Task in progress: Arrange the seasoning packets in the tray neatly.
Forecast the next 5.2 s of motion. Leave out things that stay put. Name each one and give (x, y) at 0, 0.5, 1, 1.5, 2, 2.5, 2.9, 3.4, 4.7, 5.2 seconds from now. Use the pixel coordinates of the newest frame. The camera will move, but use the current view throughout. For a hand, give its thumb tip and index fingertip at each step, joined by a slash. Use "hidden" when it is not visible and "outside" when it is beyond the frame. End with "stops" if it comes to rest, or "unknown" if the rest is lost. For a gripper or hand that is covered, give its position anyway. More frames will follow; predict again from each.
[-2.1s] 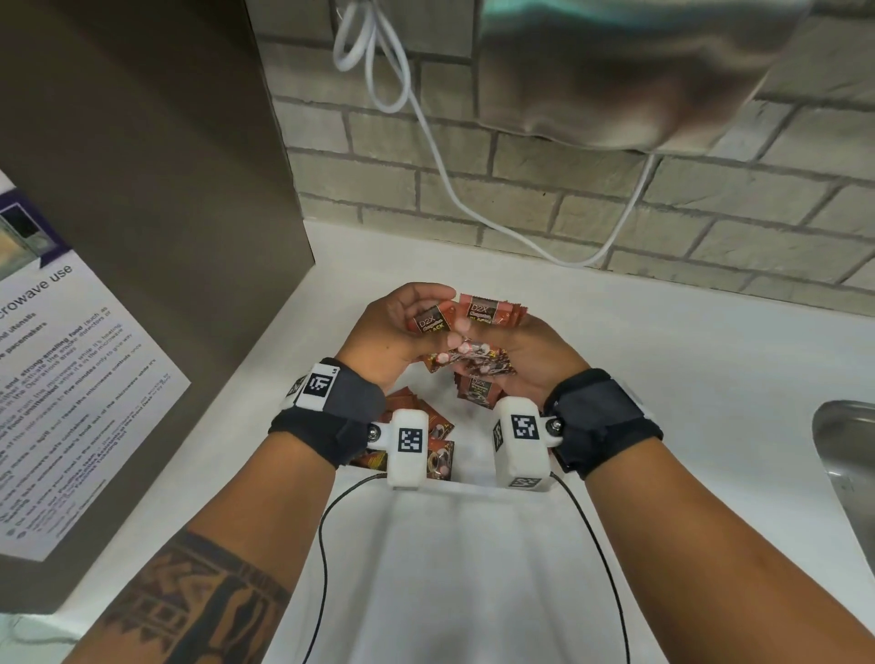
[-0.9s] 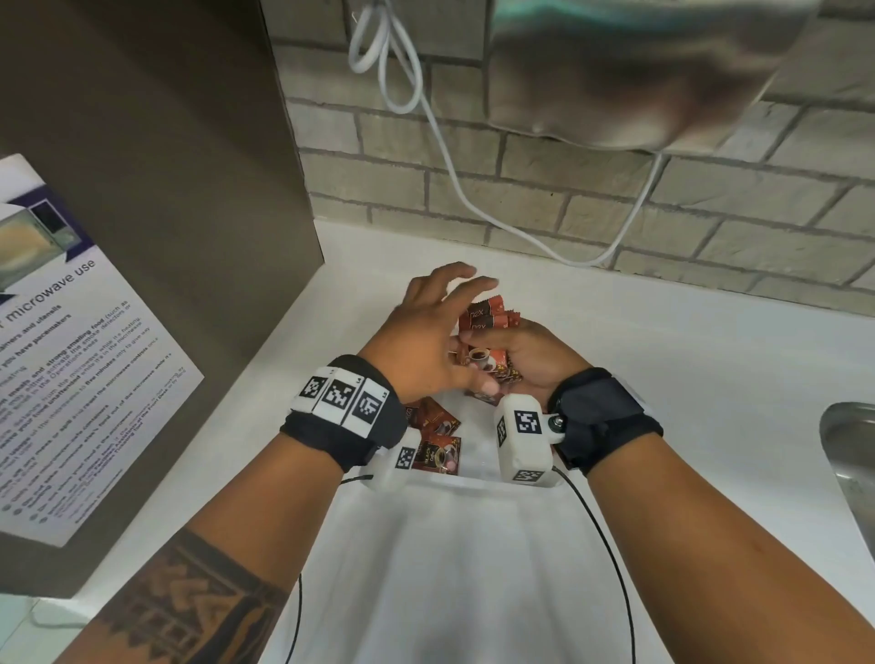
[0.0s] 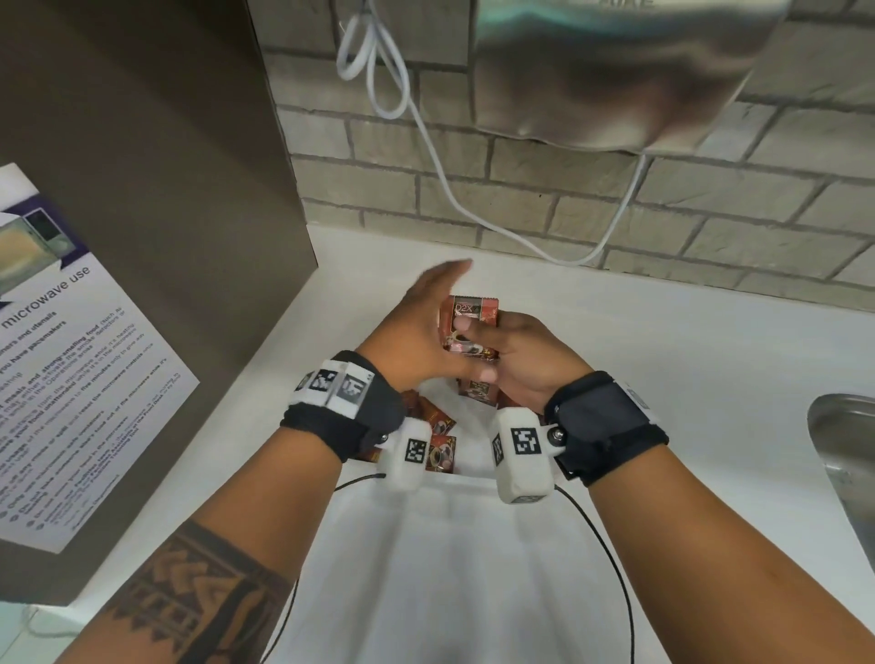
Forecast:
small stack of orange seasoning packets: (472, 326) (461, 339) (449, 340) hidden hidden hidden hidden hidden hidden hidden
orange and black seasoning packet: hidden hidden (460, 333) (473, 344) (475, 383) (482, 387) (482, 386) (482, 386) hidden hidden
left hand: (491, 371)/(469, 268) (472, 310)/(492, 302) (472, 372)/(486, 332) (452, 371)/(441, 359) (479, 427)/(468, 429) (493, 432)/(477, 426) (485, 430)/(471, 425) (472, 424)/(466, 420) (484, 416)/(475, 420) (479, 418)/(469, 424)
right hand: (458, 327)/(443, 325) (441, 326)/(465, 299) (470, 318)/(473, 314) (491, 327)/(487, 330) (492, 380)/(483, 387) (497, 380)/(483, 385) (496, 376)/(486, 374) (497, 363)/(487, 360) (498, 381)/(487, 378) (502, 367)/(490, 370)

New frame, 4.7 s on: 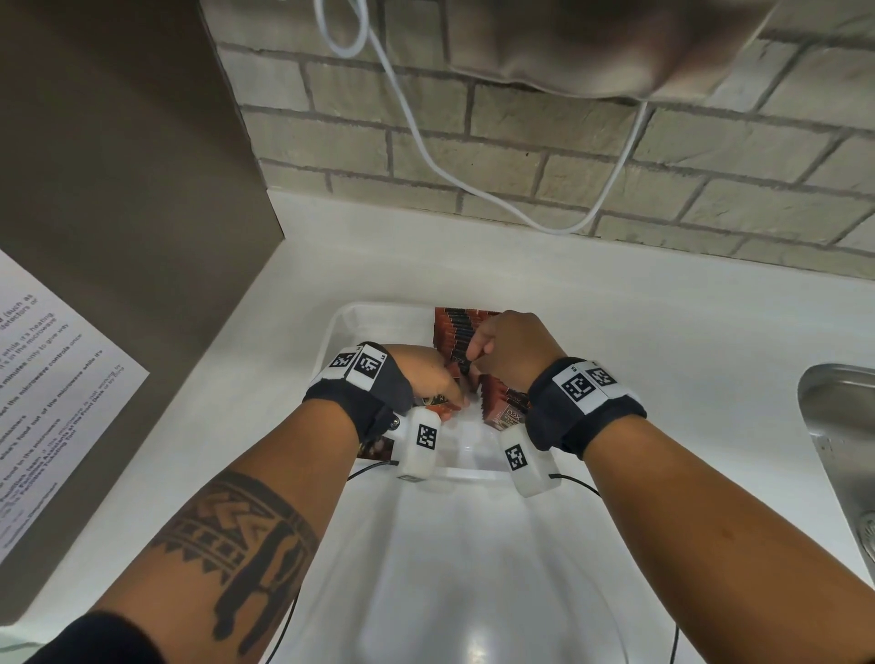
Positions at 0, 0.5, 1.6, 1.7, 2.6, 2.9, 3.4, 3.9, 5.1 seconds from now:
small stack of orange seasoning packets: hidden hidden (440, 345) (406, 336) (442, 407) (440, 407) (441, 409) (441, 357) (437, 417)
orange and black seasoning packet: hidden hidden (460, 336) (468, 344) (466, 376) (466, 376) (465, 375) hidden hidden
left hand: (466, 401)/(457, 405) (461, 405)/(450, 410) (460, 386)/(460, 361) (440, 375)/(421, 371) (468, 412)/(452, 409) (468, 414)/(452, 408) (470, 417)/(455, 412) (458, 387)/(470, 370) (465, 419)/(444, 420)
right hand: (481, 364)/(469, 361) (485, 349)/(473, 352) (475, 315)/(478, 316) (483, 320)/(482, 323) (481, 363)/(467, 376) (474, 362)/(463, 368) (470, 363)/(464, 359) (461, 350)/(464, 338) (478, 367)/(469, 381)

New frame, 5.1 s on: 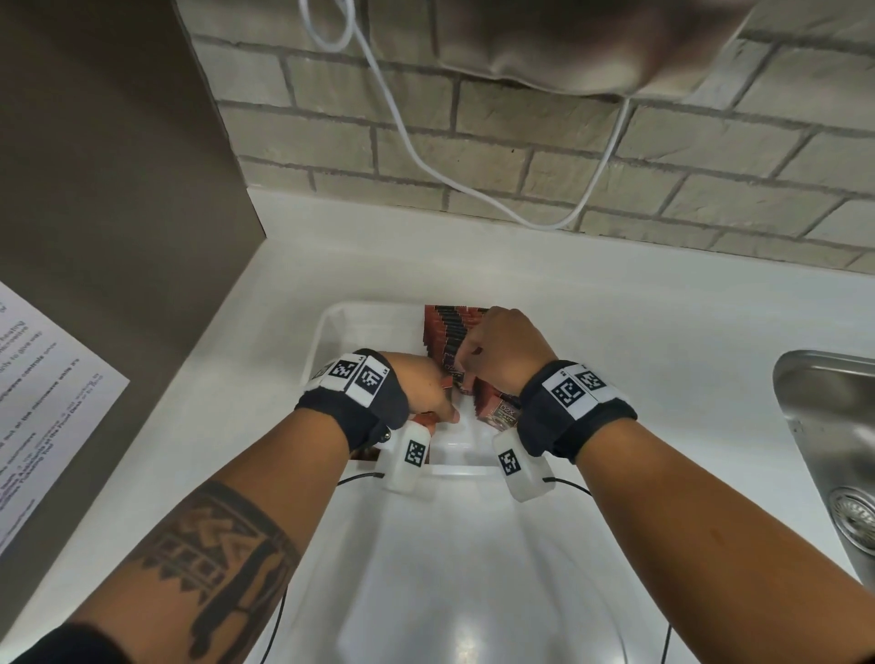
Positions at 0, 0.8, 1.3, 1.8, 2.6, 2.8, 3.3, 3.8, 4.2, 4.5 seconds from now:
small stack of orange seasoning packets: (431, 415) (434, 414) (433, 415) (426, 363) (403, 373) (438, 390) (446, 393) stops
orange and black seasoning packet: hidden hidden hidden (433, 355) (458, 373) (456, 383) (463, 383) stops
left hand: (459, 416)/(438, 418) (463, 418)/(445, 412) (461, 413)/(454, 404) (445, 392)/(457, 383) (423, 409)/(388, 406) (451, 424)/(432, 423) (463, 418)/(442, 413) (461, 421)/(445, 406) stops
right hand: (470, 364)/(462, 378) (464, 367)/(461, 365) (464, 369)/(461, 361) (447, 363)/(454, 353) (476, 355)/(466, 361) (471, 365)/(461, 374) (472, 363)/(461, 374) (464, 369)/(460, 366) stops

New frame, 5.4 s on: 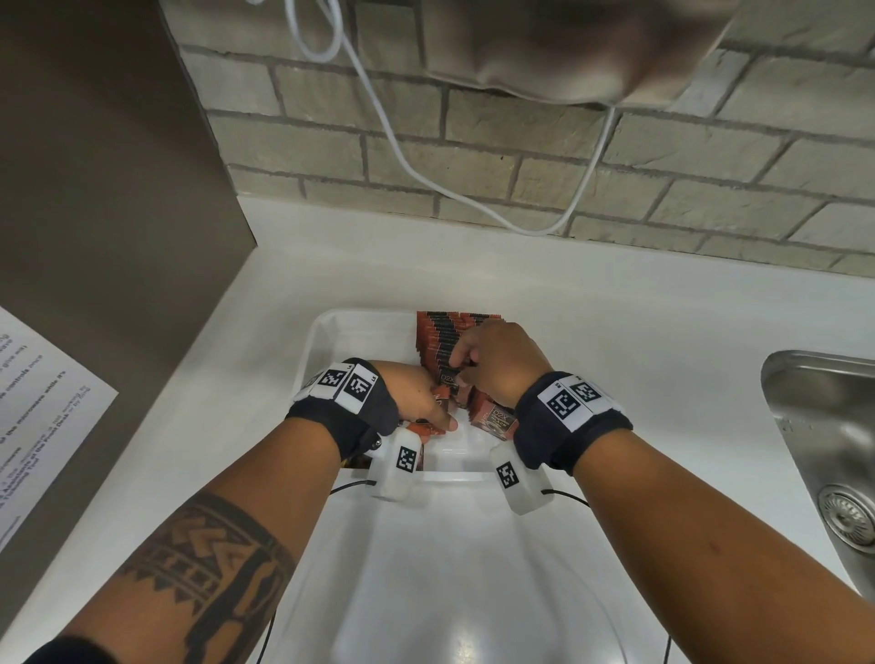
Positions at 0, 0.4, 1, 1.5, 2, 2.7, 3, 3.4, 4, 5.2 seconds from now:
small stack of orange seasoning packets: (440, 397) (433, 377) (435, 357) (417, 390) (444, 402) (442, 401) (430, 374) (448, 347) (449, 357) hidden
orange and black seasoning packet: hidden hidden (445, 360) (449, 385) (459, 396) (459, 394) hidden hidden hidden hidden
left hand: (457, 428)/(443, 414) (445, 418)/(435, 422) (452, 398)/(451, 381) (430, 420)/(413, 425) (456, 429)/(433, 436) (452, 432)/(443, 424) (436, 412)/(450, 412) (456, 387)/(458, 381) (459, 388)/(454, 390) (447, 428)/(440, 425)
right hand: (459, 377)/(450, 367) (449, 355)/(453, 358) (459, 345)/(460, 343) (464, 369)/(455, 375) (466, 382)/(458, 392) (461, 379)/(456, 378) (451, 364)/(455, 364) (467, 344)/(472, 338) (464, 339)/(463, 340) (459, 384)/(450, 387)

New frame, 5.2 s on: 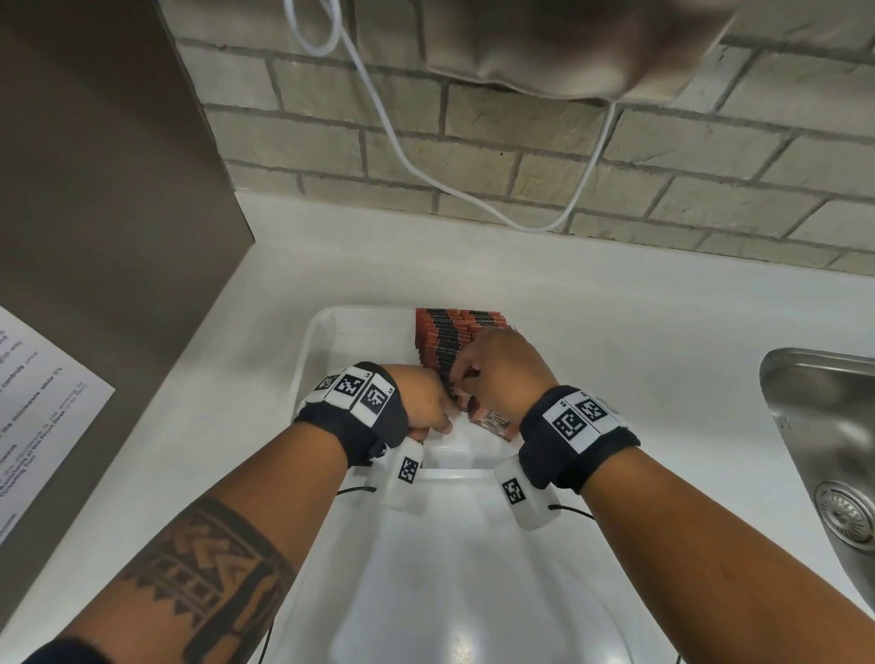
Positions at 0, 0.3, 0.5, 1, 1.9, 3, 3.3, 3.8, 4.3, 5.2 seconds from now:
loose bunch of orange seasoning packets: (393, 409) (393, 409) (393, 409) (393, 409) (375, 407) (382, 412) (380, 402) (356, 362) (337, 324) (353, 312)
left hand: (446, 425)/(439, 422) (448, 421)/(456, 412) (449, 417)/(455, 409) (385, 383)/(382, 383) (360, 381)/(358, 372) (366, 407)/(366, 394) (374, 388)/(371, 379) (352, 350)/(342, 348) (329, 303)/(327, 302) (352, 298)/(354, 297)
right hand: (458, 381)/(449, 384) (457, 382)/(449, 374) (462, 378)/(454, 368) (451, 396)/(445, 408) (406, 436)/(415, 435) (398, 436)/(410, 443) (393, 434)/(406, 430) (399, 437)/(404, 429) (409, 433)/(408, 418) (353, 311)/(400, 279)

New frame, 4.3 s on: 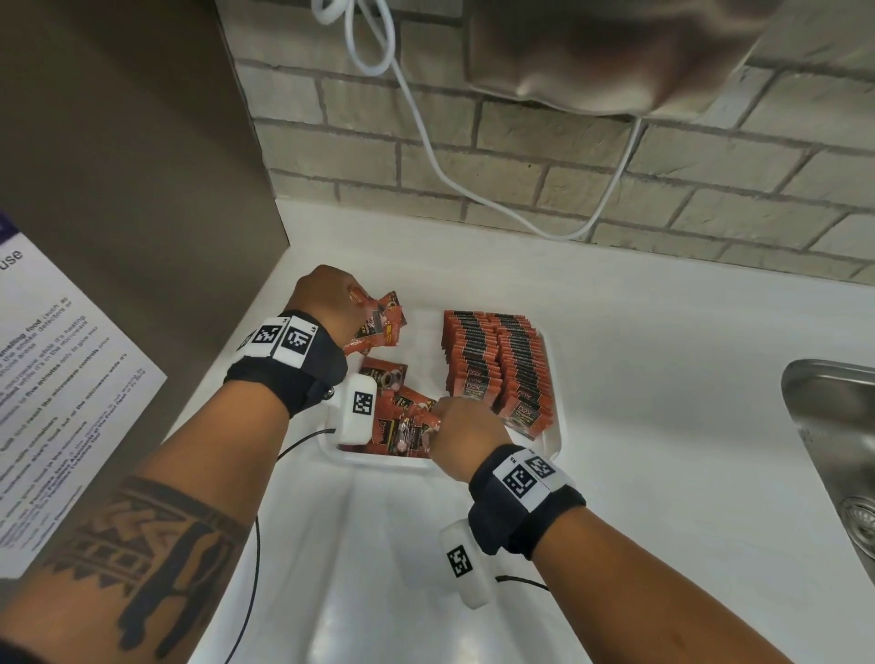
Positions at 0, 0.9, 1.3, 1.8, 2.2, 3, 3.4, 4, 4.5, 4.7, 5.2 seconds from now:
loose bunch of orange seasoning packets: (376, 320) (399, 308) (421, 323) (424, 311) (418, 297) (419, 297) (412, 301) (422, 309) (425, 303) (430, 294) (422, 303)
few orange and black seasoning packets: hidden hidden hidden (480, 300) (476, 309) (474, 325) (489, 294) (496, 297) (492, 314) (477, 310) (475, 316)
left hand: (366, 302)/(364, 301) (390, 297)/(392, 296) (423, 295)/(440, 308) (424, 299)/(432, 271) (427, 287)/(421, 265) (393, 252)/(432, 274) (415, 295)/(413, 269) (429, 298)/(422, 270) (427, 298)/(427, 269) (435, 290)/(434, 271) (431, 292)/(426, 278)
right hand: (439, 428)/(437, 414) (393, 308)/(434, 280) (418, 320)/(420, 295) (474, 306)/(481, 298) (434, 310)/(440, 304) (439, 313)/(439, 304) (472, 305)/(474, 292) (464, 289)/(464, 278) (456, 304)/(459, 289) (435, 313)/(449, 288) (446, 302)/(449, 293)

